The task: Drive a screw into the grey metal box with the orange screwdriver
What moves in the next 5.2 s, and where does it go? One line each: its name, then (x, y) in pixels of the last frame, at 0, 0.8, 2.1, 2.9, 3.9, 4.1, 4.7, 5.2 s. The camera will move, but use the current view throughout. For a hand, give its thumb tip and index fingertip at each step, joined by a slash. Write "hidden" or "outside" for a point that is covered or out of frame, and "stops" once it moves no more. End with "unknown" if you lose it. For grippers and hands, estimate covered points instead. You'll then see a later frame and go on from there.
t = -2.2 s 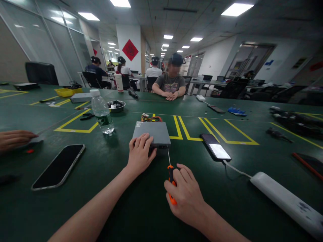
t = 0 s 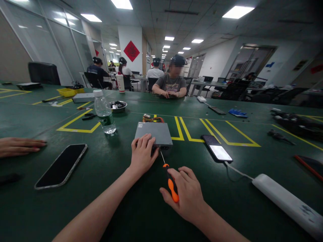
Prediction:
orange and black screwdriver: (169, 175) (168, 176) (166, 177) (169, 175) (171, 173) (168, 174) (180, 177) (184, 170)
right hand: (163, 186)/(166, 172) (168, 184)/(163, 181) (163, 187)/(161, 181) (170, 183)/(165, 180) (171, 181)/(166, 171) (170, 186)/(164, 182) (180, 183)/(177, 181) (185, 175)/(181, 172)

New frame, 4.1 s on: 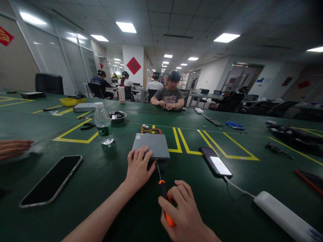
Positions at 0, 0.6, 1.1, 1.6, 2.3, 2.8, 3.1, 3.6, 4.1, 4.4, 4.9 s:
orange and black screwdriver: (164, 192) (176, 195) (181, 186) (180, 187) (178, 189) (175, 193) (178, 188) stops
right hand: (166, 205)/(160, 201) (177, 202)/(173, 200) (181, 193)/(178, 190) (180, 192)/(177, 190) (177, 195)/(176, 188) (177, 205)/(168, 199) (177, 197)/(183, 186) (178, 195)/(176, 197) (182, 193)/(186, 196) (175, 193)/(179, 190) (177, 190)/(183, 189)

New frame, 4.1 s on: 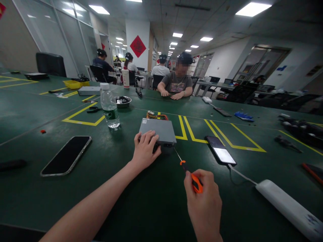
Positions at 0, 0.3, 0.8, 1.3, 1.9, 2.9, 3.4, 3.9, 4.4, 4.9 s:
orange and black screwdriver: (186, 170) (184, 169) (185, 168) (184, 167) (180, 171) (175, 168) (172, 168) (172, 171) (170, 171) (174, 167)
right hand: (191, 174)/(194, 177) (184, 174)/(187, 172) (185, 171)/(191, 171) (181, 172)/(184, 170) (177, 177)/(178, 173) (176, 173)/(180, 172) (171, 176)/(175, 170) (169, 176)/(171, 177) (170, 177)/(167, 173) (176, 174)/(172, 176)

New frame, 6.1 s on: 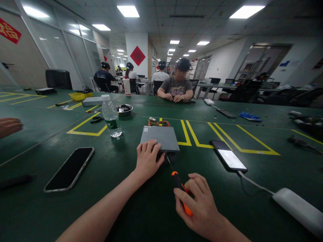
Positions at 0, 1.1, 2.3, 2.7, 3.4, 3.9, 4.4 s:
orange and black screwdriver: (178, 184) (177, 184) (191, 184) (190, 182) (186, 186) (189, 185) (188, 184)
right hand: (181, 194)/(176, 193) (181, 193)/(175, 193) (191, 189)/(186, 188) (191, 188)/(187, 188) (186, 194)/(180, 189) (192, 193)/(186, 188) (190, 193)/(189, 182)

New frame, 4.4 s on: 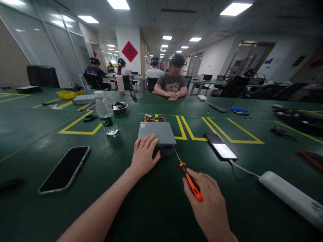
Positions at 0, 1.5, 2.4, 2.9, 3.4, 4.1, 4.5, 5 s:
orange and black screwdriver: (186, 173) (182, 177) (173, 174) (174, 172) (172, 173) stops
right hand: (188, 180)/(187, 171) (182, 185)/(178, 175) (173, 181)/(171, 173) (177, 180)/(173, 178) (174, 180)/(171, 180) (171, 182)/(169, 175) stops

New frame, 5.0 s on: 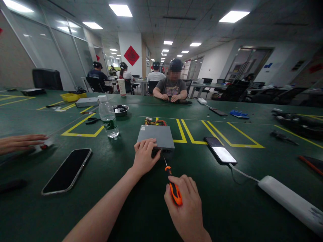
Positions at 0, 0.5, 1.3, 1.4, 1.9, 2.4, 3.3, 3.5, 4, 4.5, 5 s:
orange and black screwdriver: (171, 177) (169, 178) (169, 179) (168, 179) (169, 177) (184, 179) (181, 179) (178, 180) (181, 180) (182, 179) (183, 178)
right hand: (171, 185)/(169, 181) (168, 185)/(166, 180) (170, 185)/(167, 180) (169, 185)/(165, 180) (170, 184)/(166, 177) (182, 186)/(183, 179) (180, 187)/(180, 181) (179, 188)/(174, 184) (182, 188)/(178, 182) (181, 186)/(183, 182) (181, 186)/(185, 178)

